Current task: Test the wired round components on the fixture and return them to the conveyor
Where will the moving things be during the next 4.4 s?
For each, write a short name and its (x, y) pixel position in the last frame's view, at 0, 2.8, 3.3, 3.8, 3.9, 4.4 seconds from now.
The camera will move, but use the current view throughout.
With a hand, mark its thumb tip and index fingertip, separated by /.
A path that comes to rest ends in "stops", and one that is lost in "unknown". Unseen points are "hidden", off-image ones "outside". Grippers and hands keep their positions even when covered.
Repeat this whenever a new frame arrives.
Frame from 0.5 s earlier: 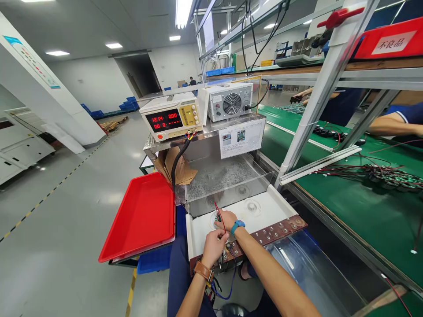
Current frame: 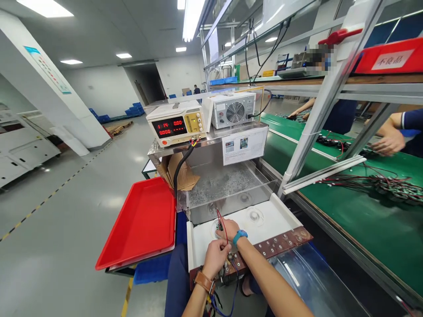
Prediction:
round circuit component with red-black wire: hidden (384, 269) (230, 226) (219, 224) (218, 225) (219, 228)
right hand: (219, 231)/(220, 223) (385, 277)/(370, 253) (226, 233)/(226, 223) (215, 231)/(220, 223) stops

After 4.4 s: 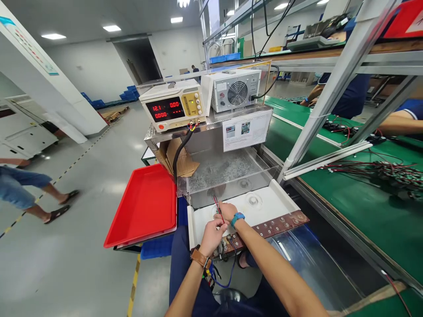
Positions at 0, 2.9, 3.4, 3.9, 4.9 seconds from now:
round circuit component with red-black wire: (218, 212) outside hidden hidden hidden
round circuit component with red-black wire: hidden hidden outside (347, 251) (217, 212)
right hand: (216, 215)/(219, 208) outside unknown

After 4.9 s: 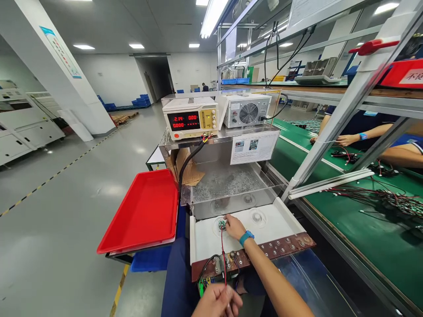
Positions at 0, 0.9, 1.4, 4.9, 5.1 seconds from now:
round circuit component with red-black wire: hidden hidden hidden outside (286, 231)
right hand: (227, 223)/(225, 220) (222, 229)/(224, 222) (222, 229)/(224, 221) outside (284, 239)/(281, 226)

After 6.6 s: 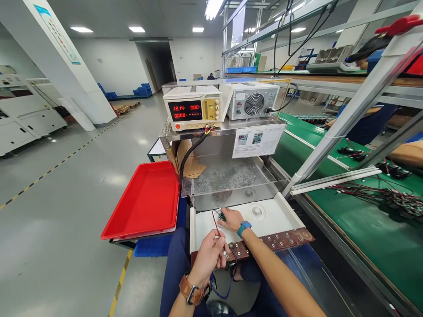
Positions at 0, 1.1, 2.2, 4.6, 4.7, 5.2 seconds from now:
round circuit component with red-black wire: hidden hidden hidden outside (374, 311) (223, 214)
right hand: (218, 221)/(223, 213) (220, 221)/(222, 213) (220, 222)/(221, 213) outside outside/(361, 297) (224, 218)/(220, 211)

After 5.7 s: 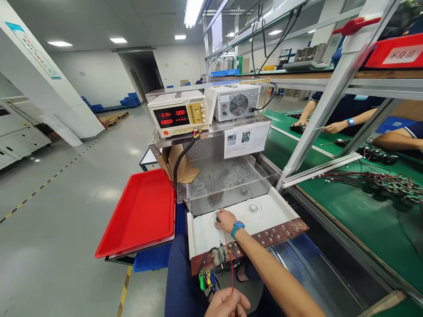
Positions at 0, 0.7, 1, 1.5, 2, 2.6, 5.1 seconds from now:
right hand: (216, 223)/(218, 219) (222, 214)/(221, 217) (222, 214)/(221, 216) (222, 214)/(221, 215) (222, 214)/(220, 215) (223, 218)/(219, 217) (395, 267)/(399, 256)

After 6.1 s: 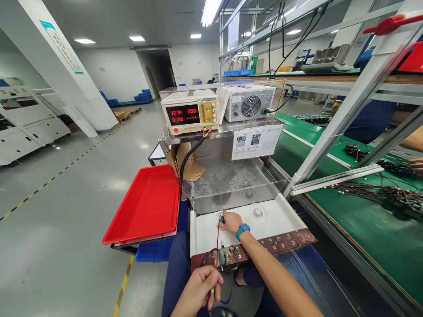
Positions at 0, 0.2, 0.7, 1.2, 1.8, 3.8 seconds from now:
left hand: (219, 267)/(222, 282) (229, 243)/(232, 253) (232, 235)/(233, 235) (232, 237)/(235, 239) (231, 238)/(234, 241) unknown
right hand: (219, 223)/(223, 217) (219, 225)/(223, 217) (220, 224)/(224, 216) (220, 224)/(224, 216) (220, 224)/(223, 217) outside

